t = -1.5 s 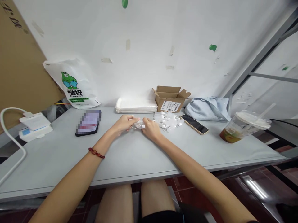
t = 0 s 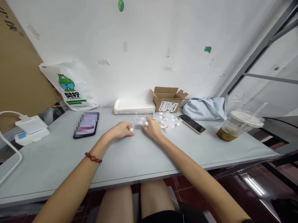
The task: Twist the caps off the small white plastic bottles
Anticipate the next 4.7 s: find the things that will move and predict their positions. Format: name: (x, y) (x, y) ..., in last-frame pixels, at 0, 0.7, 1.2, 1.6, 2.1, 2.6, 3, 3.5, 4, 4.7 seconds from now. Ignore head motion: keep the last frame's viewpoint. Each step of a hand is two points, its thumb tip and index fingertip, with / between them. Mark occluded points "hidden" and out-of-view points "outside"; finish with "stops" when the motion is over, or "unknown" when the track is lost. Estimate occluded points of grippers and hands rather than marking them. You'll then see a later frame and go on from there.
handful of small white caps: (131, 129) (128, 126) (125, 123) (133, 129) (139, 126) (138, 126) (137, 127) (131, 121) (134, 124) hidden
left hand: (135, 134)/(130, 133) (144, 130)/(141, 129) (133, 114)/(132, 118) (142, 118)/(141, 124) (144, 123)/(146, 120) (144, 126)/(145, 124) (142, 126)/(141, 127) (141, 120)/(140, 124) (142, 123)/(139, 131) (140, 124)/(140, 130)

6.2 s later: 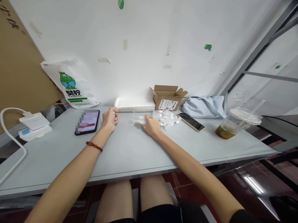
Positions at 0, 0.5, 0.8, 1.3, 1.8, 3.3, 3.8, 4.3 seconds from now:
bunch of small white plastic bottles: (141, 121) (140, 121) (141, 121) (142, 120) (147, 116) (141, 125) stops
handful of small white caps: (115, 114) (127, 114) (128, 114) (124, 113) (124, 115) stops
left hand: (115, 108)/(117, 111) (130, 113)/(128, 115) (130, 114)/(129, 115) (125, 109)/(125, 112) (127, 119)/(124, 122) (146, 113)/(146, 119) (141, 109)/(140, 117) (139, 109)/(138, 116)
right hand: (145, 124)/(145, 120) (144, 124)/(144, 120) (145, 124)/(144, 120) (145, 124)/(145, 120) (147, 121)/(148, 119) (138, 132)/(140, 125) (138, 131)/(140, 130) (138, 131)/(139, 132)

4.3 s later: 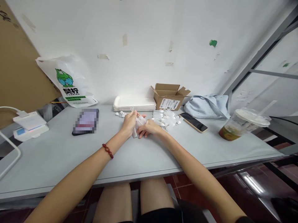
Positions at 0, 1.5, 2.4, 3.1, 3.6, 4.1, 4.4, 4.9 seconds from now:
bunch of small white plastic bottles: (139, 124) (160, 111) (162, 109) (166, 106) (150, 112) stops
left hand: (139, 108)/(138, 115) (141, 111)/(141, 111) (137, 123)/(134, 119) (139, 114)/(138, 111) (143, 117)/(145, 116) (142, 116)/(144, 116) (144, 117)/(146, 115) (147, 119)/(146, 115)
right hand: (138, 131)/(138, 132) (153, 115)/(154, 115) (156, 112)/(160, 113) (164, 110)/(166, 109) (153, 117)/(152, 114) (152, 117)/(154, 110) (152, 120)/(152, 109) (156, 115)/(153, 110)

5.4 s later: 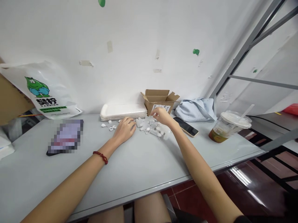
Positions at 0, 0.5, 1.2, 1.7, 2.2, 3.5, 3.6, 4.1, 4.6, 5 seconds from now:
bunch of small white capped bottles: hidden (167, 131) (171, 131) (172, 126) (174, 133) (182, 128) (181, 126) (173, 122) (160, 118) (147, 115)
left hand: (135, 126)/(137, 125) (135, 126)/(137, 123) (135, 126)/(137, 123) (134, 127)/(136, 123) (134, 126)/(136, 124) (135, 126)/(136, 121) (135, 125)/(136, 119) (136, 125)/(137, 119) (142, 127)/(141, 115) (133, 123)/(132, 123)
right hand: (155, 117)/(150, 117) (162, 129)/(164, 124) (164, 122)/(164, 121) (171, 121)/(171, 121) (175, 139)/(176, 137) (178, 132)/(179, 128) (177, 129)/(179, 127) (171, 127)/(173, 125) unknown

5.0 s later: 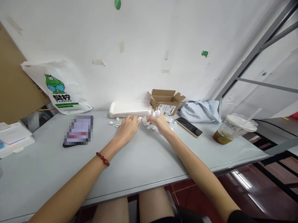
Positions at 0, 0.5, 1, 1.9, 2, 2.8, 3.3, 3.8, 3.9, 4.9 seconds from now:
bunch of small white capped bottles: (154, 114) (146, 122) (142, 126) (142, 127) (141, 127) (144, 124) (143, 125) stops
left hand: (140, 121)/(139, 121) (142, 125)/(141, 130) (139, 131)/(141, 124) (137, 132)/(138, 133) (137, 132)/(137, 133) (140, 122)/(138, 125) (138, 123)/(138, 127) (138, 122)/(138, 127) (139, 120)/(140, 124) (142, 124)/(142, 127)
right hand: (147, 118)/(149, 118) (138, 131)/(142, 123) (135, 135)/(141, 124) (136, 133)/(141, 123) (136, 133)/(141, 125) (139, 131)/(142, 126) (139, 132)/(142, 125) (139, 132)/(140, 126) stops

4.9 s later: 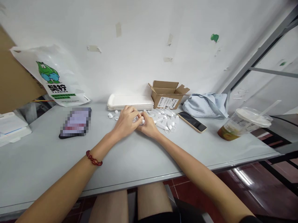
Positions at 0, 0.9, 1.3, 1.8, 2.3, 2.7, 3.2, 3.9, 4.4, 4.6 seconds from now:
left hand: (141, 117)/(141, 120) (137, 112)/(139, 114) (138, 116)/(141, 116) (138, 114)/(140, 116) (137, 114)/(137, 116) (135, 114)/(135, 117) (131, 120)/(134, 117) (135, 122)/(133, 123) stops

